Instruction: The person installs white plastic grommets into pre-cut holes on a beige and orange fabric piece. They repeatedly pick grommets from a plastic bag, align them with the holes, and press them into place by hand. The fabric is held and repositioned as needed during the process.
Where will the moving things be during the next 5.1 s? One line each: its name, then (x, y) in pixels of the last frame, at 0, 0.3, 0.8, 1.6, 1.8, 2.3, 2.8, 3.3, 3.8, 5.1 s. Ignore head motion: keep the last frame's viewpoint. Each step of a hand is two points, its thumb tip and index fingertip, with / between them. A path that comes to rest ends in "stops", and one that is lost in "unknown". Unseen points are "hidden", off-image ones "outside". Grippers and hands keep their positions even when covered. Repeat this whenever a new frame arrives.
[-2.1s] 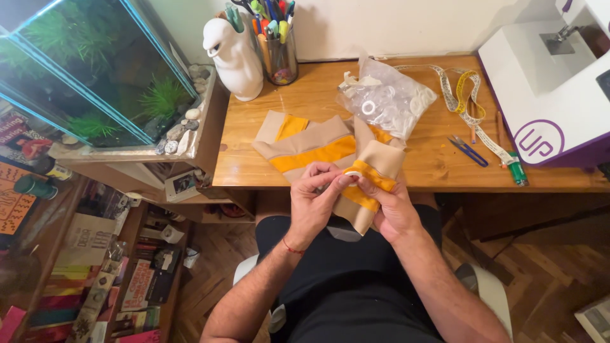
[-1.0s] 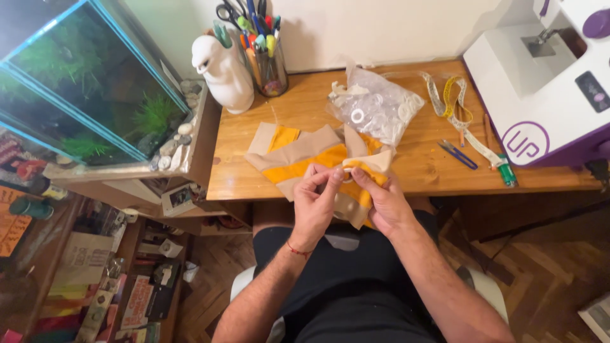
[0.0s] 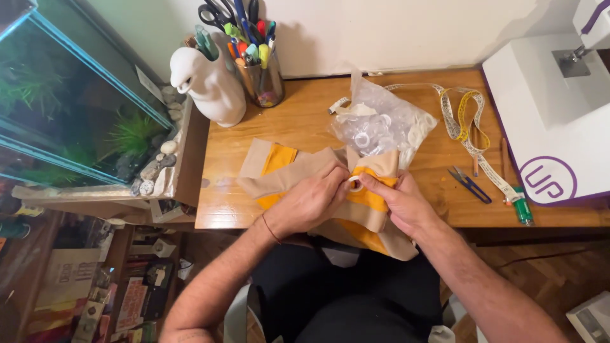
beige and orange fabric piece: (343, 193) (340, 198) (329, 194) (333, 197) (335, 195) (334, 196) (336, 196) (332, 197) stops
white plastic grommet ring: (355, 183) (356, 187) (355, 196) (353, 202) (353, 200) (353, 201) (356, 204) (354, 204) (356, 208) (352, 203)
left hand: (348, 185)/(346, 184) (352, 187)/(352, 190) (345, 192)/(352, 201) (346, 207)/(338, 206) (349, 208)/(339, 206) (351, 210)/(343, 208) (348, 210)/(346, 211) (349, 206)/(341, 213) (348, 207)/(344, 216) (345, 211)/(343, 220)
right hand: (356, 178)/(359, 167) (359, 180)/(359, 168) (358, 188)/(355, 178) (350, 190)/(349, 193) (348, 190)/(349, 197) (351, 191)/(353, 198) (354, 190)/(355, 202) (350, 190)/(353, 206) (349, 193)/(356, 210) (353, 197)/(353, 199)

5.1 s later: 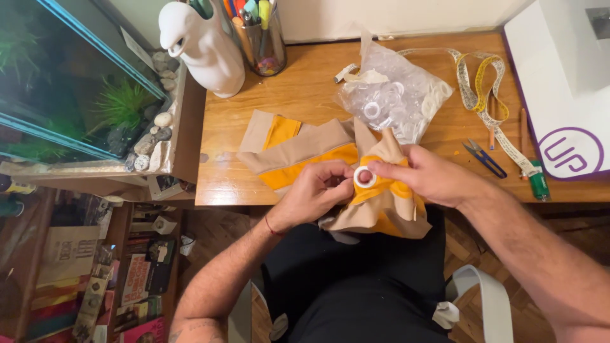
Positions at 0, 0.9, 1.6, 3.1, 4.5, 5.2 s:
beige and orange fabric piece: (341, 171) (342, 172) (344, 174) (371, 178) (363, 180) (363, 181)
white plastic grommet ring: (365, 176) (366, 179) (373, 199) hidden hidden hidden
clear plastic bag of grommets: (395, 93) (395, 93) (395, 93) (395, 93) (394, 101) (396, 106)
left hand: (357, 185)/(355, 195) (365, 189)/(358, 189) (361, 196)/(361, 202) (371, 85)/(347, 91) (386, 133)/(359, 125) (387, 135)/(377, 116)
right hand: (367, 170)/(366, 173) (362, 187)/(362, 166) (375, 187)/(375, 177) (459, 142)/(432, 152) (416, 130)/(425, 124) (416, 138)/(426, 125)

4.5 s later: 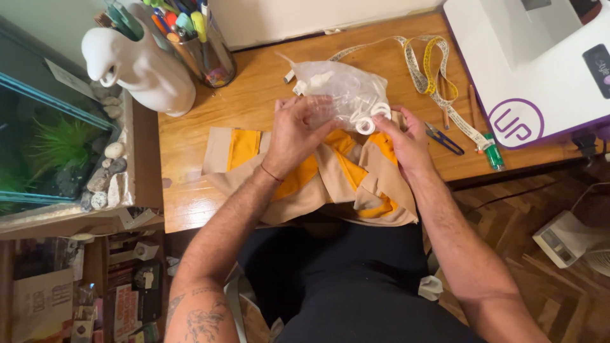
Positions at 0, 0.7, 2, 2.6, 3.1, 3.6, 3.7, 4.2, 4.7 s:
beige and orange fabric piece: (329, 176) (329, 177) (328, 174) (320, 169) (289, 161) (274, 176) (271, 180) (270, 179) (263, 183)
clear plastic bag of grommets: (343, 95) (346, 100) (343, 111) stops
translucent plastic grommet half: hidden hidden (285, 108) (273, 161) (214, 152) (219, 128) (212, 131) (186, 156) (217, 150)
left hand: (341, 127)/(314, 124) (343, 129)/(330, 112) (293, 105)/(290, 94) (278, 163)/(272, 153) (213, 152)/(213, 148) (221, 127)/(220, 125) (213, 129)/(209, 128) (194, 154)/(181, 147) (217, 147)/(205, 143)
right hand: (371, 119)/(379, 111) (373, 127)/(381, 112) (411, 133)/(407, 116) (341, 109)/(340, 105) (266, 91)/(265, 85) (243, 130)/(236, 110) (247, 147)/(244, 138) (238, 140)/(237, 134) (234, 140)/(228, 136)

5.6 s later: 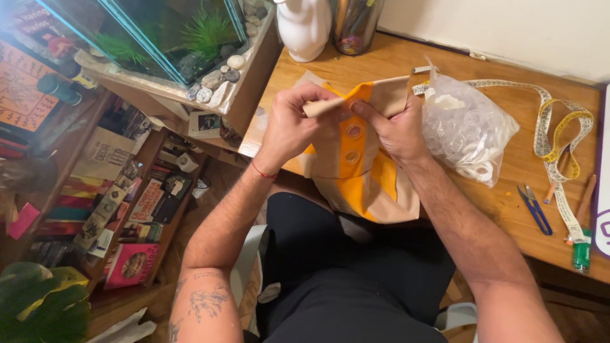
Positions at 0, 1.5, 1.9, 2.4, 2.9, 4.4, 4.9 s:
white plastic grommet ring: (318, 116) (318, 116) (318, 116) (318, 116) (318, 116) (378, 122) (377, 123)
left hand: (345, 112)/(341, 103) (335, 156)/(344, 144) (319, 165)/(343, 149) (317, 169)/(353, 140) (292, 97)/(293, 89) (396, 179)/(376, 120) (360, 132)/(370, 121)
right hand: (347, 105)/(360, 96) (363, 144)/(363, 140) (367, 134)/(363, 142) (367, 135)/(367, 133) (414, 137)/(422, 109) (381, 129)/(390, 118) (381, 127)/(393, 118)

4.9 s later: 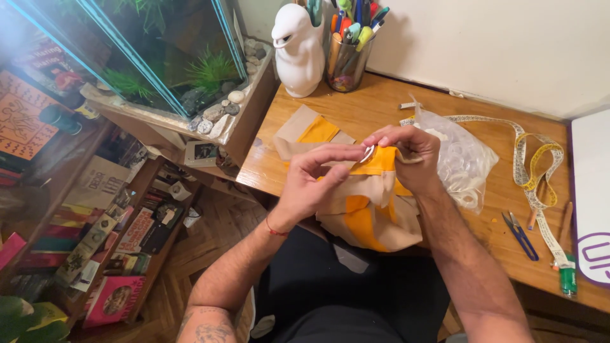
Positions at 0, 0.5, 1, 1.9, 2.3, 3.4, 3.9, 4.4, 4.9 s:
white plastic grommet ring: (367, 154) (364, 158) (366, 154) (359, 164) (361, 173) (369, 191) (372, 193) (369, 188) (358, 187)
left hand: (352, 163)/(361, 152) (364, 151)/(365, 140) (355, 162)/(365, 151) (357, 195)/(353, 164) (341, 206)/(359, 178) (358, 208)/(364, 197) (353, 216)/(361, 196) (349, 211)/(358, 191) (342, 197)/(350, 186)
right hand: (371, 157)/(381, 149) (367, 162)/(376, 156) (367, 159)/(375, 155) (357, 165)/(364, 164) (367, 187)/(367, 176) (368, 207)/(377, 194) (370, 214)/(385, 196) (374, 212)/(378, 188) (378, 209)/(369, 188)

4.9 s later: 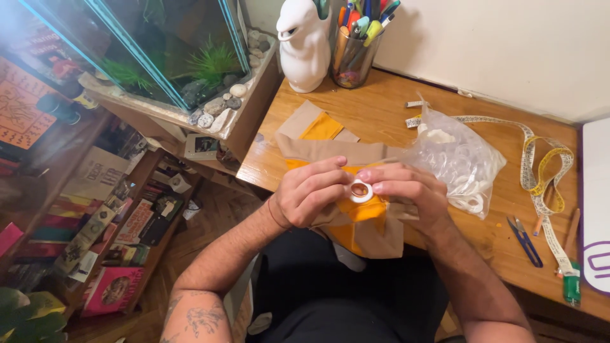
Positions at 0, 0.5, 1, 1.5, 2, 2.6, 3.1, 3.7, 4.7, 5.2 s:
white plastic grommet ring: (359, 191) (364, 208) (372, 209) (380, 215) (380, 215) (386, 225) (404, 210) (376, 185) (385, 152) (360, 162)
left hand: (342, 199)/(350, 188) (352, 208)/(355, 208) (361, 214)/(365, 208) (368, 224)/(370, 213) (373, 221)/(372, 214) (375, 220)/(379, 216) (377, 214)/(398, 211) (358, 198)/(374, 186) (344, 182)/(366, 155) (357, 165)/(346, 180)
right hand: (379, 212)/(370, 190) (378, 214)/(368, 204) (383, 212)/(375, 202) (374, 208)/(381, 194) (368, 209)/(376, 197) (380, 218)/(384, 202) (402, 178)/(398, 187) (394, 216)/(394, 188) (388, 152)/(387, 149) (364, 158)/(365, 146)

